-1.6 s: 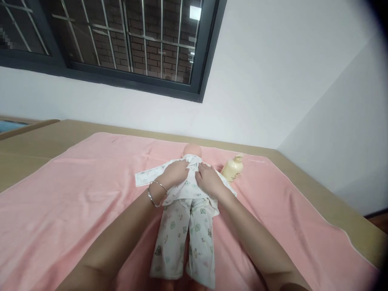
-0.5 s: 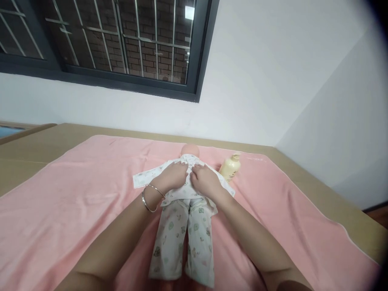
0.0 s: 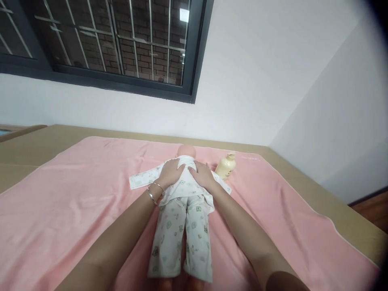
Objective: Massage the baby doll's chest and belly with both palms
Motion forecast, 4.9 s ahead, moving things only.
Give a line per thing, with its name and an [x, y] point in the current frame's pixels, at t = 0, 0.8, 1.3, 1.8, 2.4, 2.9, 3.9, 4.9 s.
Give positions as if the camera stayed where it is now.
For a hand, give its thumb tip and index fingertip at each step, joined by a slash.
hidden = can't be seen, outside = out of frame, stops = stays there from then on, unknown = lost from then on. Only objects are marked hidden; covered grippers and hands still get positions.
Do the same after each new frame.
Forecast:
left hand: [184, 164]/[182, 162] [184, 165]/[181, 160] [183, 174]/[183, 167] [184, 164]/[179, 158] [185, 166]/[176, 159] [184, 180]/[186, 168] [187, 168]/[182, 160] [185, 167]/[181, 159]
right hand: [189, 167]/[191, 163] [190, 167]/[192, 162] [187, 175]/[185, 165] [191, 166]/[192, 159] [193, 165]/[195, 159] [187, 176]/[184, 167] [189, 167]/[192, 161] [190, 168]/[192, 161]

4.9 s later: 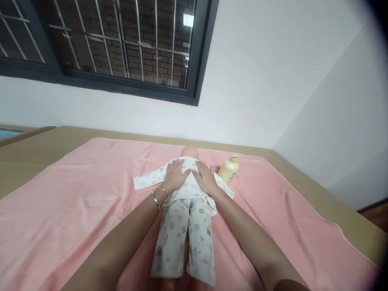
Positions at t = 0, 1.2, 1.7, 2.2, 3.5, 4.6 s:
left hand: [189, 169]/[185, 160] [185, 169]/[187, 162] [186, 170]/[186, 166] [188, 188]/[187, 190] [189, 211]/[182, 208] [213, 147]/[224, 157]
right hand: [193, 170]/[195, 162] [186, 178]/[183, 167] [189, 181]/[191, 181] [200, 188]/[202, 192] [191, 213]/[192, 212] [236, 159]/[235, 161]

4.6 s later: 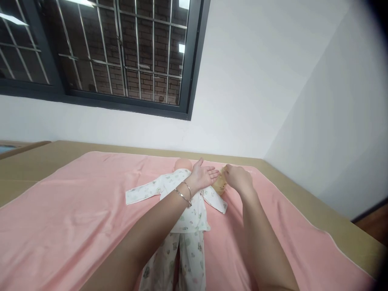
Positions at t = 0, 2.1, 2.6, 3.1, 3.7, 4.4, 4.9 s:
right hand: [226, 170]/[225, 172] outside/[149, 274] outside/[157, 249] [179, 243]/[181, 195] outside/[164, 221] [166, 284]/[157, 220] [174, 196]/[170, 188]

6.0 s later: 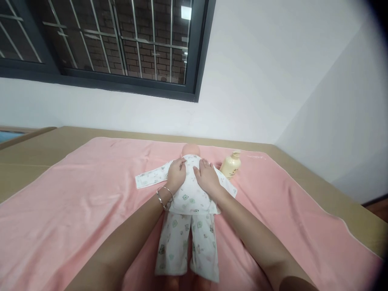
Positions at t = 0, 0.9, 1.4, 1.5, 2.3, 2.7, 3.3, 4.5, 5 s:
left hand: [182, 164]/[187, 161] [187, 164]/[185, 159] [187, 164]/[186, 162] [187, 164]/[185, 160] [175, 160]/[180, 157] [185, 164]/[186, 160] [192, 169]/[194, 163] [188, 166]/[185, 159] [191, 166]/[186, 158]
right hand: [195, 168]/[200, 160] [193, 168]/[198, 160] [192, 168]/[196, 161] [193, 169]/[196, 160] [182, 183]/[174, 176] [189, 172]/[187, 162] [194, 170]/[192, 162] [198, 166]/[200, 161] [197, 164]/[199, 159]

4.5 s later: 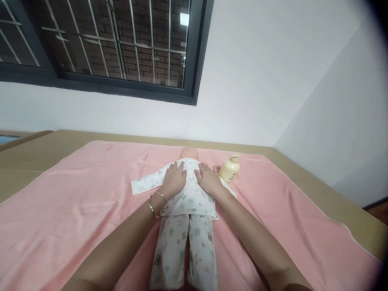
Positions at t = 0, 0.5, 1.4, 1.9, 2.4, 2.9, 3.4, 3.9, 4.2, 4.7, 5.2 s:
left hand: [186, 171]/[183, 163] [189, 171]/[185, 162] [189, 171]/[183, 163] [190, 172]/[187, 164] [186, 169]/[185, 163] [190, 175]/[195, 170] [186, 169]/[179, 162] [190, 173]/[184, 161] stops
right hand: [196, 171]/[198, 165] [195, 169]/[198, 163] [195, 170]/[198, 165] [195, 171]/[198, 166] [197, 168]/[196, 163] [191, 181]/[188, 169] [198, 168]/[199, 163] [192, 174]/[192, 164] stops

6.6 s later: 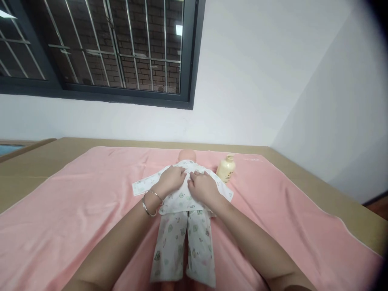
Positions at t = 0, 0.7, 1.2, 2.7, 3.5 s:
left hand: [185, 172]/[186, 177] [185, 171]/[185, 169] [185, 171]/[184, 164] stops
right hand: [190, 179]/[190, 175] [192, 174]/[189, 174] [194, 170]/[194, 164] stops

